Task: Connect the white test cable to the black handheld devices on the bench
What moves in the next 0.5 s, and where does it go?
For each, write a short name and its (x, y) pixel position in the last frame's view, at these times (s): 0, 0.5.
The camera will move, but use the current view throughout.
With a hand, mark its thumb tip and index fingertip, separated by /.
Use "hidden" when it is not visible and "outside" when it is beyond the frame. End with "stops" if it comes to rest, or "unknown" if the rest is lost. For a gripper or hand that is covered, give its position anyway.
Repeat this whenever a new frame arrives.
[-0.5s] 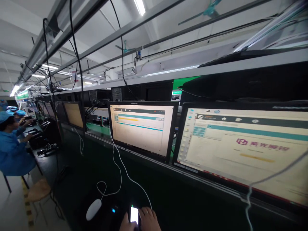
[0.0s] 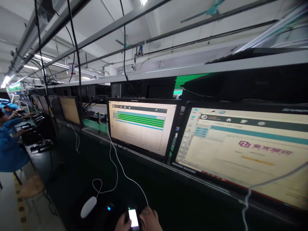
left hand: (131, 221)/(130, 212) (128, 215)/(127, 213)
right hand: (146, 221)/(140, 223) outside

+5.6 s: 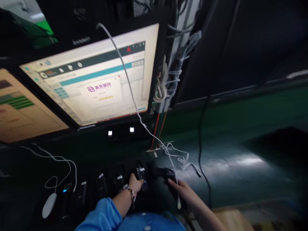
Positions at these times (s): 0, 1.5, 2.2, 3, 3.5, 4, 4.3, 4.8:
white test cable: (143, 124) (143, 124) (138, 127) (138, 128) (137, 123) (105, 179) stops
black handheld phone: (141, 177) (125, 184) (130, 189) (130, 185) (134, 167) (135, 171) stops
left hand: (143, 181)/(140, 176) (121, 176)/(127, 180) (128, 180)/(133, 183) (135, 178)/(135, 181) (139, 168)/(135, 163) (67, 206)/(68, 200) (65, 204)/(65, 200) unknown

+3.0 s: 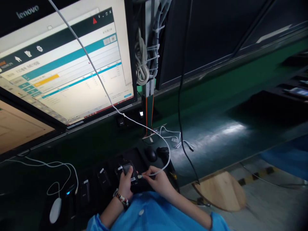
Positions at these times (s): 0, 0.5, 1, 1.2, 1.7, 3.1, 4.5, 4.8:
white test cable: (123, 115) (124, 111) (96, 173) stops
white test cable: (57, 164) (57, 164) (57, 164) (57, 164) (54, 168) (59, 172) (61, 165) (61, 166)
black handheld phone: (130, 173) (132, 156) (133, 160) stops
black handheld phone: (85, 192) (85, 192) (85, 192) (85, 196) (85, 198) (85, 198) (74, 208) (74, 213)
black scanner with blue light: (69, 198) (69, 198) (69, 203) (70, 202) hidden hidden (66, 206) (66, 206)
left hand: (132, 166)/(133, 169) (136, 155)/(132, 153) (71, 209)/(71, 203) (70, 208)/(69, 204) unknown
right hand: (144, 175)/(148, 177) (140, 155)/(143, 155) (109, 189)/(109, 187) (87, 196)/(85, 191) (75, 186)/(77, 188) (85, 185)/(85, 189) (72, 200)/(78, 197) (70, 202)/(77, 200)

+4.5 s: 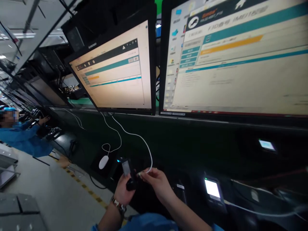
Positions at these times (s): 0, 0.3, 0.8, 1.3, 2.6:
white test cable: (135, 135) (134, 136) (134, 137) (132, 135) (129, 132)
black handheld phone: (128, 174) (130, 179) (128, 175) (130, 172) (135, 158)
left hand: (130, 173)/(133, 172) (132, 177)/(134, 175) (132, 174)/(132, 170) (132, 171)/(132, 167) (137, 162)/(136, 158)
right hand: (141, 172)/(141, 173) (139, 172)/(139, 174) (138, 174)/(138, 176) (139, 171)/(141, 173) (200, 203)/(195, 198)

